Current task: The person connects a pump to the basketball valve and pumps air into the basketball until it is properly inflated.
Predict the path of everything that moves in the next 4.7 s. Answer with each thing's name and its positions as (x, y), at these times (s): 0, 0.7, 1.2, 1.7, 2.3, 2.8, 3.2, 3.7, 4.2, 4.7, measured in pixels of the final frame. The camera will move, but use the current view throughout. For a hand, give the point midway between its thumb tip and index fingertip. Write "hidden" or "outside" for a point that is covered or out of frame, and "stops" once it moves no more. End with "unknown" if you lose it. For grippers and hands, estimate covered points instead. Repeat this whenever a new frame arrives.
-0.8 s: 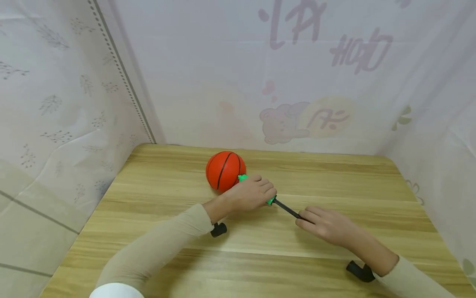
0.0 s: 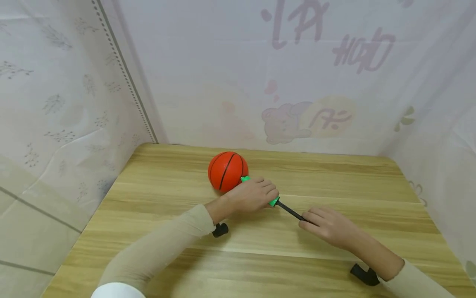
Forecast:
right hand: (297, 226) (297, 224) (285, 216) (309, 234) (285, 216) (296, 222) (313, 233) (296, 221) (288, 215) (313, 233)

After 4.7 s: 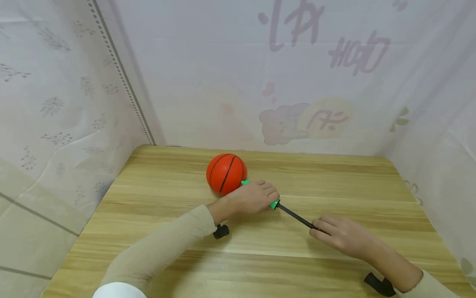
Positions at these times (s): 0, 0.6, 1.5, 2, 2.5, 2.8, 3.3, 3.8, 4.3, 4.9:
right hand: (310, 234) (289, 219) (306, 232) (285, 217) (290, 222) (305, 233) (292, 224) (283, 217) (308, 237) (281, 218)

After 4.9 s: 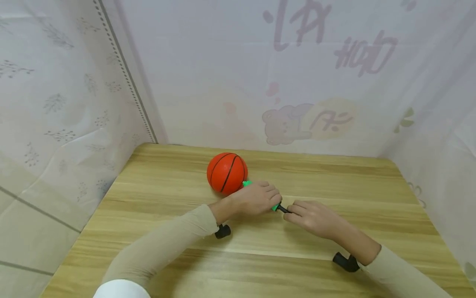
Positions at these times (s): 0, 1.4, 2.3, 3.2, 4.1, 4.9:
right hand: (283, 219) (289, 220) (310, 235) (294, 222) (286, 217) (309, 234)

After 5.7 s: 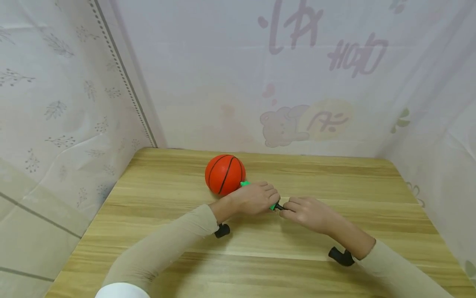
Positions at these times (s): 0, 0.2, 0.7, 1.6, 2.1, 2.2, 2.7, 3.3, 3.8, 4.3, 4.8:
green hand pump with black plunger: (263, 198) (263, 199) (261, 198) (262, 197) (262, 196) (262, 196) (263, 195) (267, 192) (271, 185) stops
left hand: (269, 206) (269, 208) (267, 207) (268, 206) (268, 205) (268, 206) (269, 203) (260, 188) (231, 177) stops
right hand: (280, 216) (285, 221) (304, 235) (291, 226) (306, 236) (301, 231) (278, 213) (284, 206) (290, 195) (284, 191) (279, 188)

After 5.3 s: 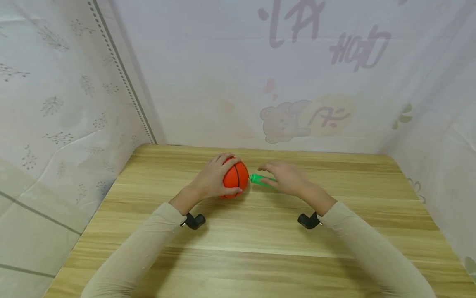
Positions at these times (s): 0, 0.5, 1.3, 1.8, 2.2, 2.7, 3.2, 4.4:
green hand pump with black plunger: (272, 182) (272, 182) (276, 181) (277, 179) (278, 179) (280, 180) (281, 181) (284, 183)
right hand: (254, 176) (245, 180) (249, 183) (250, 182) (252, 183) (254, 183) (256, 185) (260, 185)

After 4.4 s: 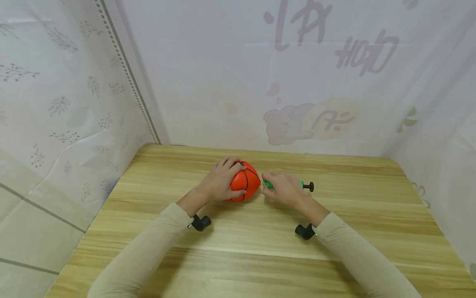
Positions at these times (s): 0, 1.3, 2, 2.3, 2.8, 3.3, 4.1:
green hand pump with black plunger: (287, 185) (290, 188) (291, 190) (310, 187) (317, 188) (313, 190) (314, 190)
right hand: (263, 187) (266, 189) (267, 190) (283, 187) (290, 186) (288, 190) (289, 190)

